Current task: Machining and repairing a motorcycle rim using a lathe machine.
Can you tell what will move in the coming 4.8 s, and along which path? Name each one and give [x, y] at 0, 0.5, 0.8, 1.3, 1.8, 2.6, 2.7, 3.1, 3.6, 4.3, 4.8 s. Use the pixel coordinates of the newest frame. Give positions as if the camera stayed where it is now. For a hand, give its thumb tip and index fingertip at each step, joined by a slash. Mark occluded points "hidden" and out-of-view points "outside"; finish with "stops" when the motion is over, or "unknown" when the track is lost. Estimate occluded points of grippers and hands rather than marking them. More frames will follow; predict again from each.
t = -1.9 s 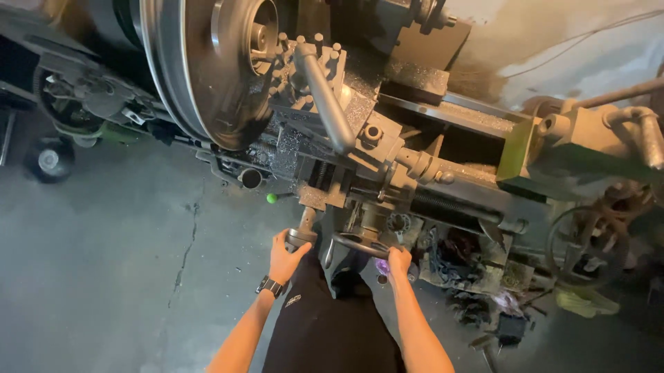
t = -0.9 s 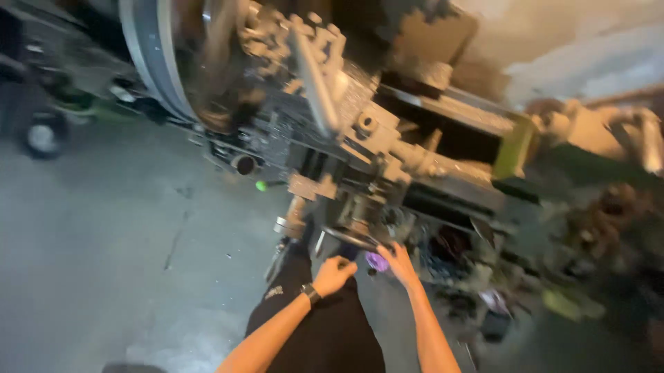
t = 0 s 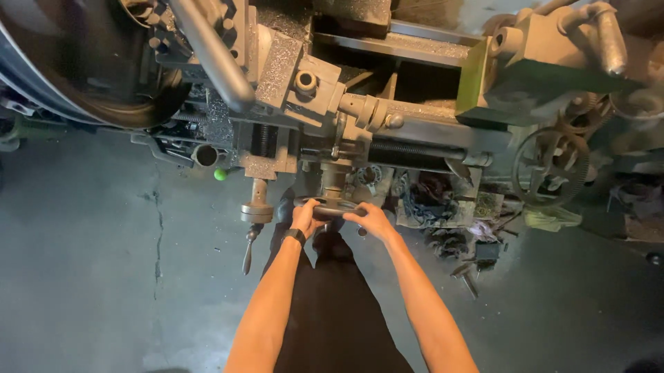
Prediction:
left hand: [317, 201]/[320, 203] [335, 202]/[336, 206] [326, 204]/[327, 210] [316, 201]/[322, 203] [336, 200]/[333, 208] [320, 201]/[326, 205] [317, 200]/[323, 203] [330, 204]/[332, 212] [326, 202]/[327, 208] [316, 201]/[321, 205] [334, 201]/[332, 207]
right hand: [344, 217]/[355, 213] [333, 217]/[351, 208] [328, 217]/[348, 208] [344, 218]/[357, 210] [334, 213]/[353, 206] [347, 217]/[358, 218] [345, 216]/[358, 212] [336, 217]/[351, 214] [326, 216]/[347, 208] [341, 219]/[356, 215] [330, 213]/[350, 210]

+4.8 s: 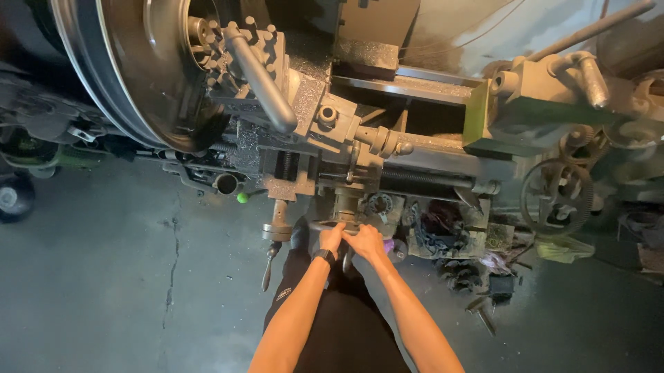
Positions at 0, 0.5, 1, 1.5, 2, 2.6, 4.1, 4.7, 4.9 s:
left hand: [343, 223]/[342, 229] [334, 224]/[336, 227] [328, 225]/[326, 237] [300, 248]/[294, 238] [289, 253]/[281, 236] [286, 244]/[286, 235] [344, 245]/[334, 232] [362, 245]/[347, 232] [357, 246]/[347, 234]
right hand: [340, 233]/[359, 231] [355, 239]/[364, 240] [347, 240]/[362, 238] [345, 238]/[364, 236] [339, 237]/[357, 229] [332, 234]/[355, 235] [372, 232]/[371, 231] [366, 232]/[374, 228] [369, 234]/[377, 231]

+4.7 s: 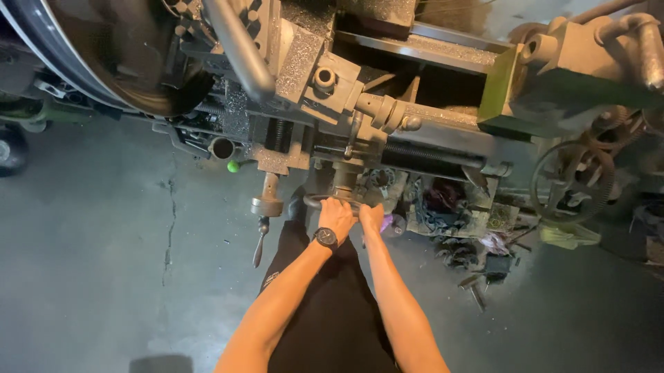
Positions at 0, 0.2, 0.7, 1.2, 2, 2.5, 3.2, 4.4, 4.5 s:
left hand: [357, 219]/[342, 204] [351, 220]/[341, 207] [344, 218]/[332, 208] [355, 220]/[344, 212] [345, 220]/[328, 208] [353, 224]/[341, 208] [346, 218]/[324, 208] stops

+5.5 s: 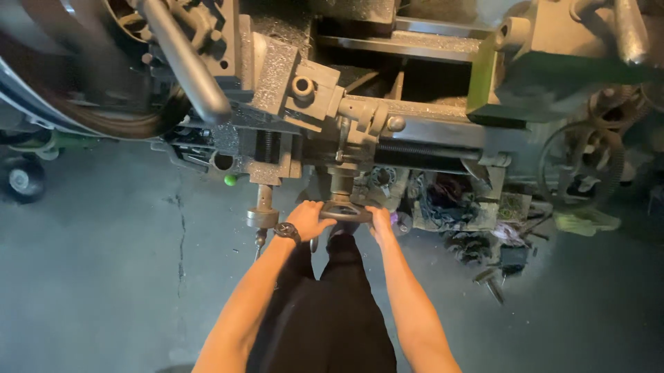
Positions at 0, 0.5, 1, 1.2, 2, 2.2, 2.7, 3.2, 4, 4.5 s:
large metal carriage handwheel: [339, 211] [342, 209] [350, 215] [353, 216] [345, 215] [341, 216] [342, 212] [343, 211] [338, 209] [337, 209]
left hand: [334, 221]/[321, 210] [358, 217]/[350, 213] [338, 222]/[326, 209] [351, 225]/[333, 216] [340, 224]/[327, 216] [352, 228]/[337, 218] [267, 236]/[248, 207] [262, 246]/[271, 236] [332, 221]/[330, 229] [333, 206]/[336, 213]
right hand: [367, 205]/[369, 204] [364, 201]/[368, 199] [376, 208]/[374, 209] [383, 207]/[381, 210] [373, 208]/[374, 213] [367, 206]/[369, 208] [373, 206]/[370, 207] [367, 219]/[373, 212] [349, 221]/[363, 212] [337, 220]/[355, 210]

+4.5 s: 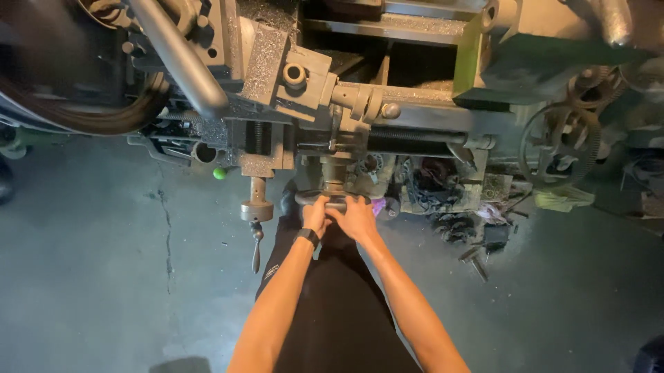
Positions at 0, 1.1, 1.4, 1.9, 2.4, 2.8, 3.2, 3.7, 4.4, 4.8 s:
left hand: [325, 197]/[328, 204] [326, 197]/[327, 201] [319, 197]/[321, 200] [315, 192]/[294, 198] [314, 194]/[288, 197] [308, 194]/[295, 198] [329, 195]/[289, 197] [309, 195]/[294, 199] [328, 195]/[329, 197] [320, 196]/[325, 199]
right hand: [331, 211]/[348, 200] [327, 211]/[348, 201] [346, 212]/[353, 201] [333, 211]/[349, 201] [337, 212]/[347, 196] [340, 212]/[354, 201] [329, 209]/[345, 201] [344, 214]/[352, 204] [323, 209]/[344, 199] [348, 210]/[358, 192]

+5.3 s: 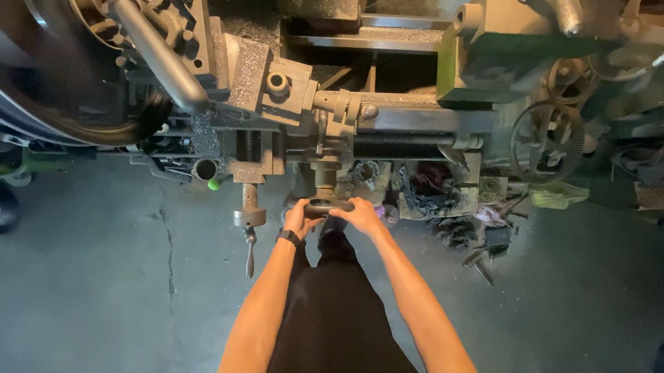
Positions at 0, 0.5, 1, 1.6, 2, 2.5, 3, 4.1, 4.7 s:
left hand: [307, 200]/[315, 201] [320, 200]/[323, 204] [313, 201]/[319, 203] [305, 198]/[311, 203] [324, 198]/[325, 202] [313, 202]/[316, 209] [305, 201]/[311, 205] [314, 201]/[318, 204] [305, 200]/[312, 201]

